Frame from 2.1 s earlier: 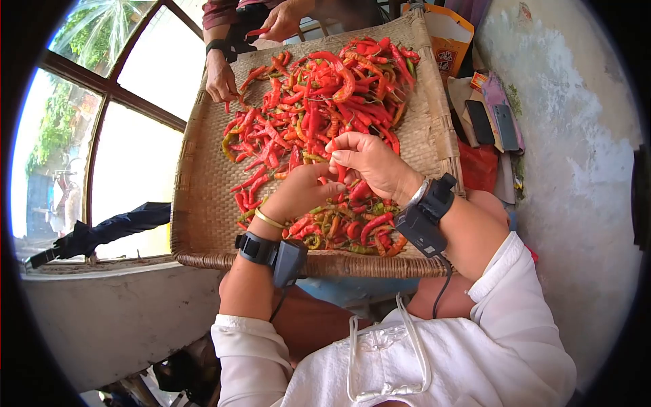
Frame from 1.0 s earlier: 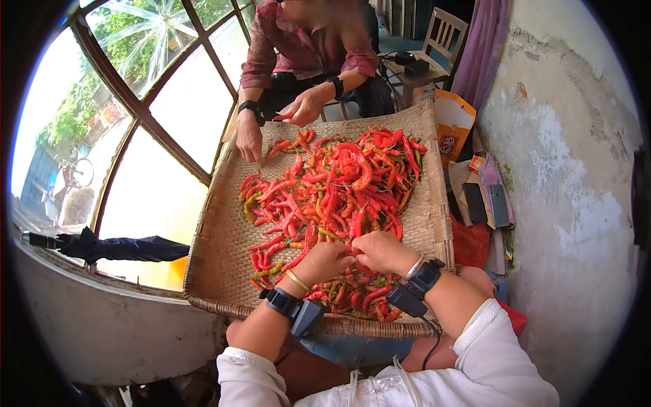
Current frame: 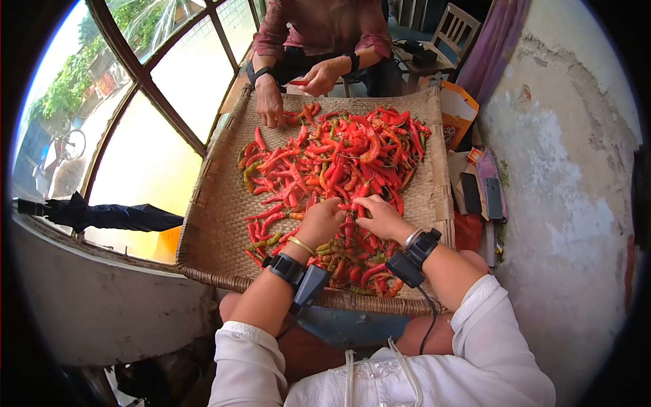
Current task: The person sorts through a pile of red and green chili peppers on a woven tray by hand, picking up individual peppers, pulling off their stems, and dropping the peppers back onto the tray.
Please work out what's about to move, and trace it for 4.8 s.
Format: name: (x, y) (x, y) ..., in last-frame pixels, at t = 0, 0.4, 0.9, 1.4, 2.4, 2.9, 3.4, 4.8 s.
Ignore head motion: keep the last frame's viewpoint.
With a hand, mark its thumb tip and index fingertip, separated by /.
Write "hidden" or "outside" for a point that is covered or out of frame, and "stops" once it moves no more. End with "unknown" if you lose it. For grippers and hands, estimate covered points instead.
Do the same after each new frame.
red chili pepper: (346, 208) (348, 225) (315, 185) hidden hidden hidden hidden hidden
long red chili pepper: hidden hidden hidden hidden hidden (349, 224) (323, 210) hidden
left hand: (342, 212)/(337, 199) (343, 206)/(343, 200) (307, 167)/(309, 175) (340, 195)/(342, 188) (337, 217)/(344, 212) (348, 220)/(354, 220) (324, 208)/(325, 204) (346, 220)/(341, 218)
right hand: (357, 221)/(356, 198) (353, 215)/(351, 210) (359, 216)/(352, 206) (360, 212)/(357, 208) (356, 238)/(350, 233) (348, 199)/(353, 206) (365, 224)/(373, 217) (350, 203)/(358, 211)

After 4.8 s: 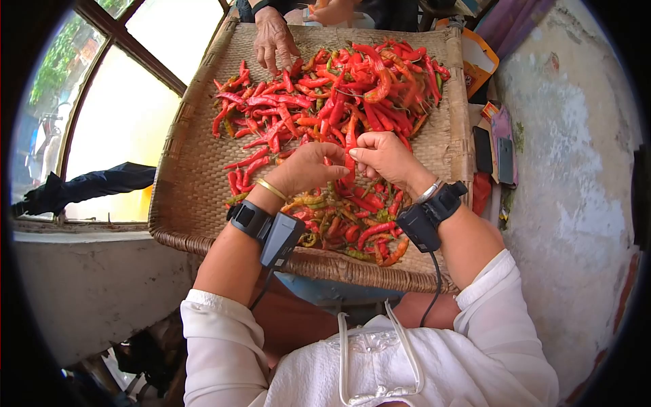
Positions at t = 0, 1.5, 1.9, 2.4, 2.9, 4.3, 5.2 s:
long red chili pepper: hidden (335, 177) (299, 101) (288, 101) hidden hidden hidden
left hand: (344, 172)/(338, 168) (335, 163)/(331, 164) (262, 92)/(272, 95) (342, 163)/(336, 171) (304, 134)/(298, 110) (344, 209)/(340, 197) (318, 165)/(314, 179)
right hand: (351, 150)/(359, 162) (356, 172)/(356, 171) (354, 175)/(356, 178) (352, 151)/(355, 159) (394, 135)/(403, 120) (355, 195)/(354, 191) (353, 154)/(359, 172)

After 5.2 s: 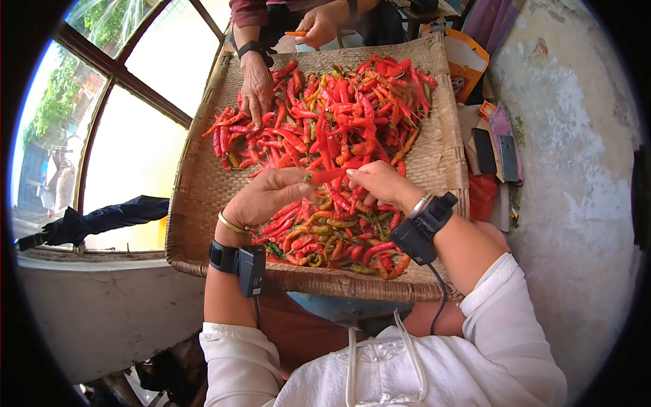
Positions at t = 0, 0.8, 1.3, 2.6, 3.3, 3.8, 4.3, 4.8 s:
orange-red chili pepper: hidden hidden (341, 173) (289, 139) hidden hidden hidden hidden
red chili pepper: hidden hidden hidden (341, 196) (343, 198) (278, 117) hidden hidden
tapered red chili pepper: hidden hidden hidden hidden hidden hidden (344, 177) (290, 132)
left hand: (310, 192)/(310, 204) (344, 183)/(346, 197) (316, 155)/(320, 150) (263, 133)/(271, 132) (333, 211)/(338, 200) (275, 131)/(289, 136) (332, 193)/(345, 186) (304, 148)/(311, 154)
right hand: (346, 177)/(355, 192) (344, 231)/(338, 234) (357, 184)/(355, 176) (360, 195)/(363, 186) (357, 197)/(357, 192) (359, 194)/(358, 188) (354, 193)/(356, 186) (339, 195)/(338, 178)

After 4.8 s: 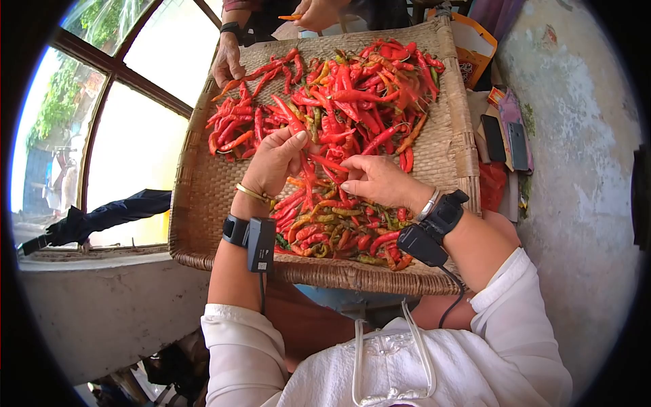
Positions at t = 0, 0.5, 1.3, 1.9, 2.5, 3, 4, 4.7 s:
left hand: (307, 135)/(314, 141) (284, 119)/(295, 128) (277, 121)/(286, 120) (312, 182)/(297, 177) (270, 125)/(267, 114) (331, 196)/(340, 183) (275, 116)/(273, 107) (313, 144)/(316, 159)
right hand: (344, 184)/(343, 166) (352, 187)/(352, 183) (350, 173)/(350, 165) (362, 202)/(365, 196) (363, 198)/(358, 198) (355, 174)/(353, 175) (355, 189)/(355, 185) (351, 168)/(356, 171)

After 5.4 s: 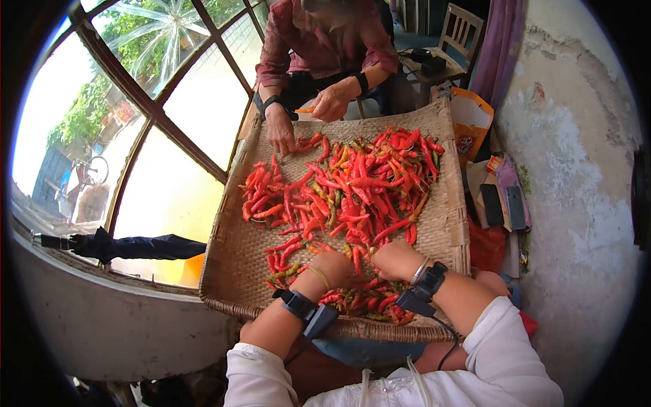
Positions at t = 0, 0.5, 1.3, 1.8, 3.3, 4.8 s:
left hand: (346, 283)/(343, 276) (372, 266)/(366, 255) (357, 277)/(364, 268) (359, 283)/(362, 277) (347, 254)/(348, 248) (356, 237)/(358, 229)
right hand: (382, 274)/(385, 265) (363, 250)/(372, 247) (377, 279)/(378, 269) (379, 284)/(381, 279) (373, 236)/(376, 237) (397, 234)/(398, 233)

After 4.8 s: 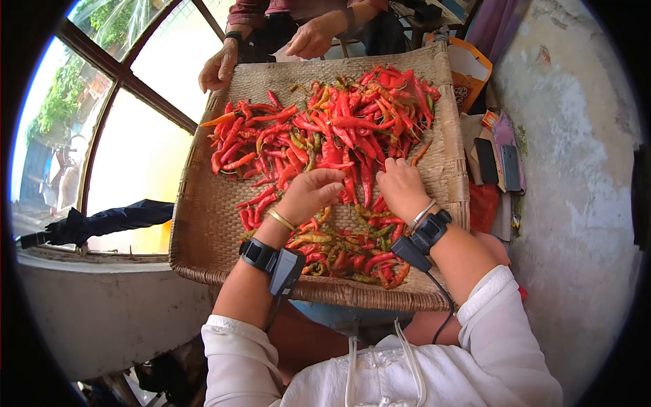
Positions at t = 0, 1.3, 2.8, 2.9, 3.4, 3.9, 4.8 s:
left hand: (338, 187)/(341, 177) (361, 205)/(360, 203) (346, 221)/(347, 202) (347, 221)/(347, 203) (299, 167)/(295, 163) (330, 207)/(343, 194) (341, 198)/(352, 189)
right hand: (386, 184)/(387, 183) (350, 186)/(355, 194) (366, 219)/(365, 204) (365, 222)/(365, 206) (366, 231)/(362, 220) (372, 239)/(368, 230) (350, 223)/(349, 217)

